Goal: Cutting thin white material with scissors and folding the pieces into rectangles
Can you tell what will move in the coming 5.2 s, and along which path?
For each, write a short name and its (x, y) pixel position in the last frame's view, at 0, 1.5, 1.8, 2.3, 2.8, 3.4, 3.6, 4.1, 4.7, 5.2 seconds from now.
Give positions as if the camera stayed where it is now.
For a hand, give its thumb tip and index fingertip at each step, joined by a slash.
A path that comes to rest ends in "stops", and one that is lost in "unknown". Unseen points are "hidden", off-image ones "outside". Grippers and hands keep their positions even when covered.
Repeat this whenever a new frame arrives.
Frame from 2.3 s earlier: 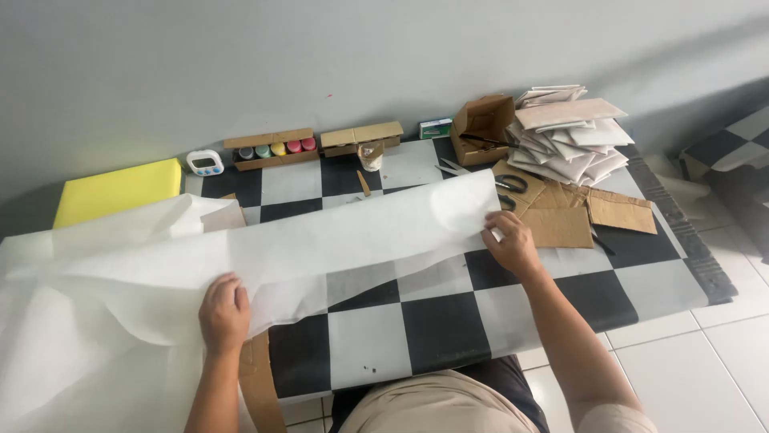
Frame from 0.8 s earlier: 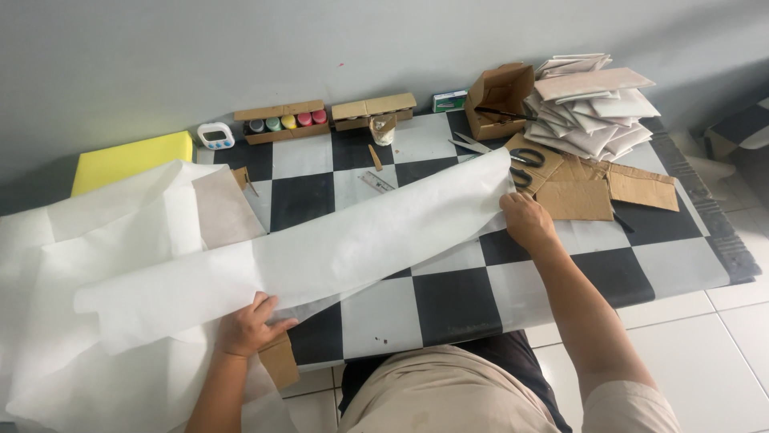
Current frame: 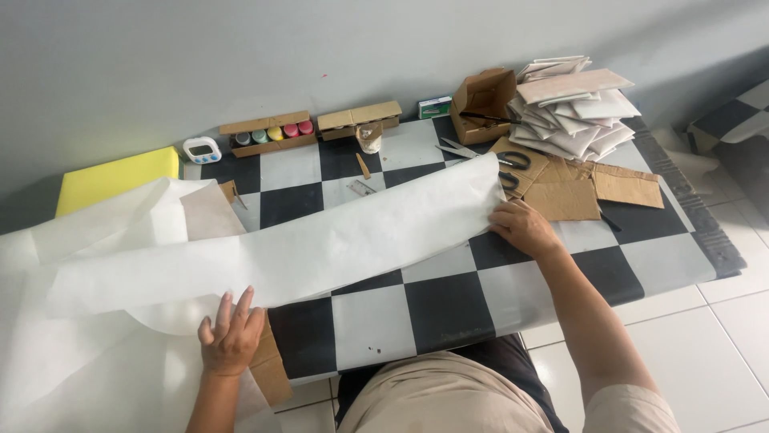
long folded white sheet: (288, 255) (341, 211) (346, 216) (347, 262) (333, 262) (336, 256) (333, 256) (334, 251) (346, 251) (349, 256)
left hand: (257, 302)/(252, 323) (231, 268)/(243, 269) (178, 259)/(174, 262) (162, 281)/(179, 263) (153, 284)/(169, 280) (164, 288)/(179, 285) (162, 288)/(175, 288) (162, 285)/(168, 294) (169, 278)/(172, 285) (178, 280)/(179, 275)
right hand: (490, 227)/(490, 221) (531, 187)/(532, 189) (536, 179)/(539, 176) (476, 189)/(487, 180) (495, 209)/(503, 218) (490, 197)/(498, 204) (476, 204)/(489, 207) (484, 194)/(487, 194) (497, 197)/(495, 197) (487, 202)/(490, 197)

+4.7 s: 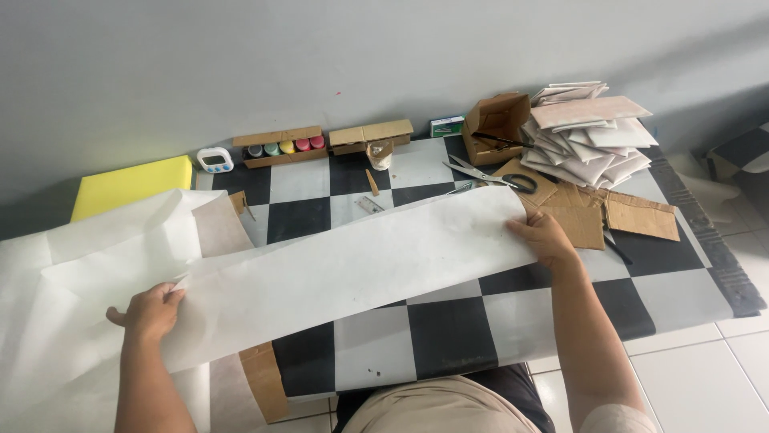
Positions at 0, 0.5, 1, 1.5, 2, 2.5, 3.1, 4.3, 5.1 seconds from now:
long folded white sheet: (351, 269) (353, 275) (366, 261) (334, 221) (294, 264) (287, 264) (280, 265) stops
black-handled scissors: (493, 179) (493, 179) (493, 179) (493, 179) (493, 179) (493, 179) (493, 179) (493, 180) (530, 211)
left hand: (175, 288)/(178, 294) (184, 290)/(185, 284) (182, 292)/(186, 297) (82, 285)/(90, 277) (158, 314)/(162, 310) (374, 250)/(360, 222) (381, 264)/(362, 222) (378, 259)/(363, 223) (377, 258)/(362, 222)
right hand: (506, 224)/(503, 223) (495, 228)/(498, 222) (502, 214)/(518, 218) (535, 179)/(514, 183) (484, 232)/(481, 230) (494, 239)/(489, 237) (369, 241)/(385, 210) (523, 206)/(522, 197) (524, 229)/(531, 197)

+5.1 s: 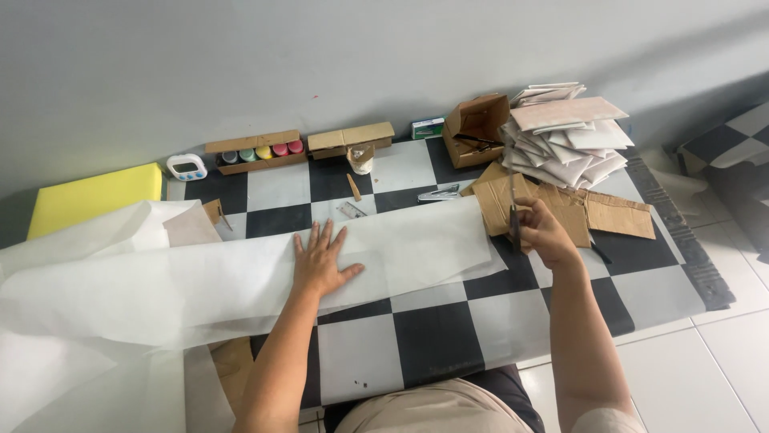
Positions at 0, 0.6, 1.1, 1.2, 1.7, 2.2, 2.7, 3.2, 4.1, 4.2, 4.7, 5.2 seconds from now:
long folded white sheet: (258, 279) (257, 281) (250, 297) (246, 296) (326, 296) (328, 327) (334, 330) (311, 326) (322, 322) (324, 321) (332, 309) (328, 317)
black-handled scissors: (514, 216) (464, 199) (458, 210) (461, 215) (447, 228) (445, 270) (432, 237) (439, 272) (411, 235) (416, 220) (450, 210) (463, 216)
left hand: (362, 267)/(345, 230) (363, 267)/(346, 231) (342, 247)/(332, 239) (339, 242)/(328, 240) (312, 234)/(309, 237) (306, 271)/(302, 273) (315, 283)/(315, 280) (268, 292)/(268, 289) (276, 271)/(275, 259) (282, 253)/(280, 239) (302, 262)/(298, 244) (295, 295)/(293, 283)
right hand: (508, 234)/(514, 201) (454, 228)/(470, 200) (452, 239)/(464, 207) (455, 246)/(467, 215) (428, 253)/(433, 236) (457, 298)/(449, 266) (418, 261)/(424, 245) (451, 288)/(445, 279) (423, 248)/(407, 240) (426, 234)/(415, 223) (462, 236)/(464, 209) (372, 225)/(382, 234)

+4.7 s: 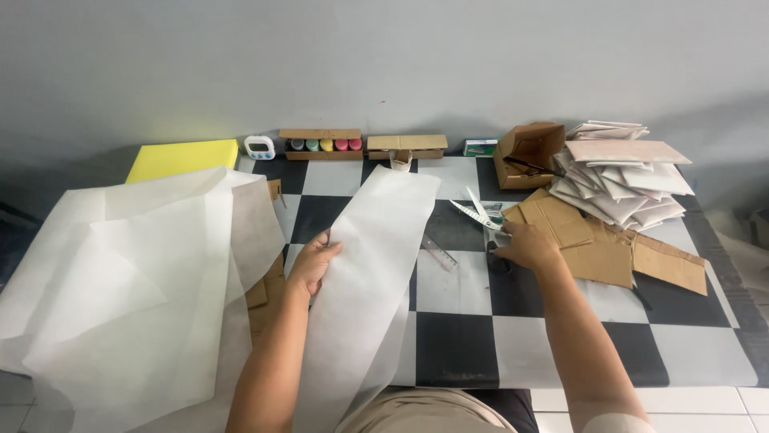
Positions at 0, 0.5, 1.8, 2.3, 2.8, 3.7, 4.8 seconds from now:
long folded white sheet: (361, 295) (354, 303) (382, 258) (387, 264) (395, 277) (392, 288) (396, 256)
clear ruler: (436, 251) hidden hidden hidden (452, 235) stops
left hand: (342, 245)/(342, 228) (328, 277)/(328, 267) (360, 238)/(339, 245) (365, 275)/(355, 278) (369, 259)/(364, 274) (368, 294)/(351, 284) (424, 302)/(411, 267)
right hand: (497, 252)/(504, 227) (413, 222)/(420, 235) (422, 172)/(426, 167) (429, 193)/(438, 170) (468, 265)/(474, 252) (426, 283)/(435, 270) (510, 251)/(519, 230)

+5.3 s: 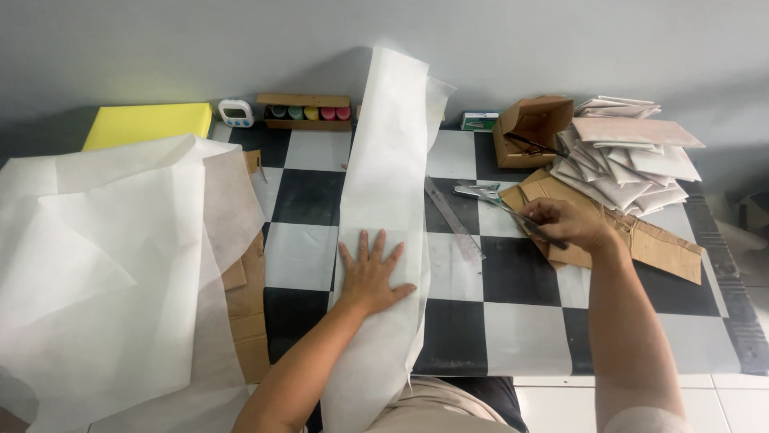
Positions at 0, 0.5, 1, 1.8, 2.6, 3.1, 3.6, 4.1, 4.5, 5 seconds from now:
long folded white sheet: (382, 235) (384, 229) (384, 227) (383, 227) (382, 226) (382, 227) (382, 226) (381, 225) (380, 230) (375, 316)
black-handled scissors: (524, 221) (479, 231) (462, 233) (454, 230) (439, 231) (429, 228) (423, 228) (409, 227) (396, 227) (388, 226)
right hand: (533, 237)/(524, 216) (494, 245)/(484, 238) (478, 247)/(466, 237) (466, 250)/(458, 237) (453, 251)/(450, 238) (442, 247)/(445, 227) (434, 248)/(440, 228) (419, 250)/(425, 227) (407, 248)/(414, 225) (395, 248)/(405, 226)

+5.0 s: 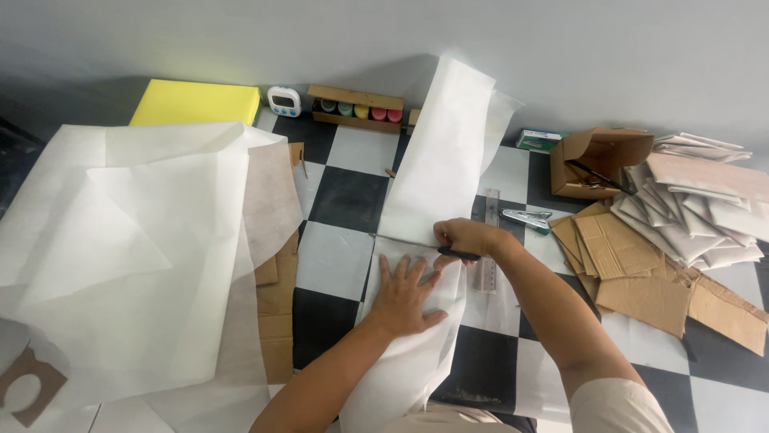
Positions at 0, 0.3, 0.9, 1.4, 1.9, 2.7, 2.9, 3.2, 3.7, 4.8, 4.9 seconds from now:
long folded white sheet: (406, 337) (400, 335) (263, 234) (247, 225) (247, 225) (247, 225) (247, 225) (247, 225) (247, 225) (221, 232) (217, 224)
short white sheet piece: (445, 156) (445, 156) (445, 156) (445, 156) (437, 151) (461, 172) (455, 163) (468, 124) (496, 141) (525, 221) (475, 236)
black-handled scissors: (433, 248) (477, 216) (529, 212) (574, 242) (623, 264) stops
clear ruler: (490, 238) (490, 238) (490, 238) (490, 238) (490, 238) (499, 210) (498, 214) (484, 212) (666, 268) (653, 250) (653, 250)
green and silver stapler: (526, 220) (526, 220) (526, 220) (526, 220) (526, 220) (556, 212) (529, 264) (521, 266) (637, 288) (678, 295) (678, 295)
left hand: (442, 314)/(439, 275) (384, 280)/(362, 263) (191, 225)/(172, 213) (320, 202)/(309, 187) (439, 192)/(452, 146) (404, 161)/(397, 151) (377, 131)/(372, 120) (355, 119)/(348, 112) (384, 130)/(374, 119) (322, 241)/(316, 223) (314, 213)/(307, 203)
right hand: (436, 269)/(448, 247) (476, 245)/(484, 219) (532, 241)/(542, 217) (581, 276)/(591, 247) (519, 237)/(540, 223) (501, 223)/(511, 204) (498, 232)/(508, 213) (493, 234)/(507, 226) (628, 251)/(636, 243) (486, 225)/(492, 205) (438, 253)/(433, 234)

